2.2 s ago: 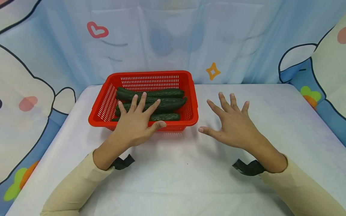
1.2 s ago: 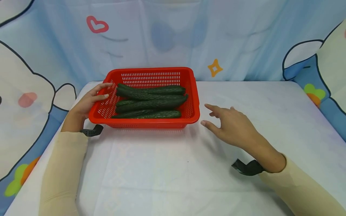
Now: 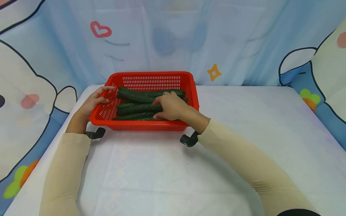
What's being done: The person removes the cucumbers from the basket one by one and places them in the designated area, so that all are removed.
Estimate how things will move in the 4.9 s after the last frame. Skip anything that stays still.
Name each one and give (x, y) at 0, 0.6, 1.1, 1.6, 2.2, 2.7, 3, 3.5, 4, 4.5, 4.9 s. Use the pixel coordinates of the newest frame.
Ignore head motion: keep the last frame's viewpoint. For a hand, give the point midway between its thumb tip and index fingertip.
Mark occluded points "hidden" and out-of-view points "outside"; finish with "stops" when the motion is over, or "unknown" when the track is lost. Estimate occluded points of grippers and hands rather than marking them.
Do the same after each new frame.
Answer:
long cucumber with curled tip: (150, 108) (151, 107) (151, 107) (151, 108) (151, 108) (151, 108) (151, 108) (151, 107) (150, 106) (156, 100) (169, 89)
right hand: (164, 111) (163, 107) (164, 107) (164, 108) (163, 109) (163, 109) (163, 109) (162, 108) (162, 106) (168, 100) (176, 90)

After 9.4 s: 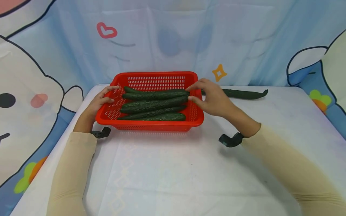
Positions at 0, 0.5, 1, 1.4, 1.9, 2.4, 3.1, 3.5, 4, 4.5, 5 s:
smooth tapered dark green cucumber: (158, 118) (158, 118) (158, 118) (156, 119) (157, 119) (156, 119) (154, 118) (153, 115) (152, 113) (150, 110) (149, 106)
right hand: (197, 96) (167, 114) (173, 115) (173, 117) (174, 119) (172, 118) (171, 116) (169, 112) (167, 109) (168, 106) (175, 101)

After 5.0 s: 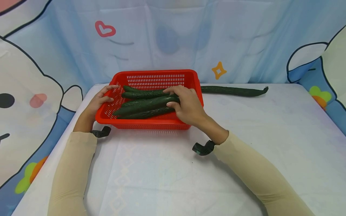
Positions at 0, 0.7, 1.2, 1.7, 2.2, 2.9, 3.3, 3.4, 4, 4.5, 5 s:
smooth tapered dark green cucumber: (149, 105) (154, 103) (186, 83) (225, 73) (240, 79) (221, 94) (220, 94) stops
right hand: (175, 100) (184, 99) (217, 82) (252, 72) (266, 78) (247, 92) (246, 93) stops

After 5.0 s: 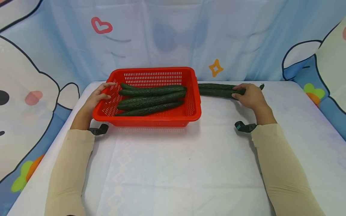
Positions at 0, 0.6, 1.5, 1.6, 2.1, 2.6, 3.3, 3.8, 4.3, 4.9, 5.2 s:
smooth tapered dark green cucumber: (215, 92) (218, 92) (222, 92) stops
right hand: (241, 92) (241, 92) (185, 100) (181, 102) (171, 106) (173, 106) (175, 108) (175, 110) (175, 111) (173, 104) (172, 101)

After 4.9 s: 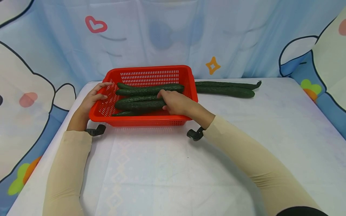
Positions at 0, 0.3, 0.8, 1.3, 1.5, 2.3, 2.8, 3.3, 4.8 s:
thick bumpy dark green cucumber: (149, 105) (150, 103) (150, 99) (148, 91) (151, 90) (193, 77) (212, 72) (227, 72) (220, 91)
right hand: (170, 103) (169, 100) (172, 96) (174, 89) (179, 88) (228, 77) (246, 73) (259, 72) (245, 91)

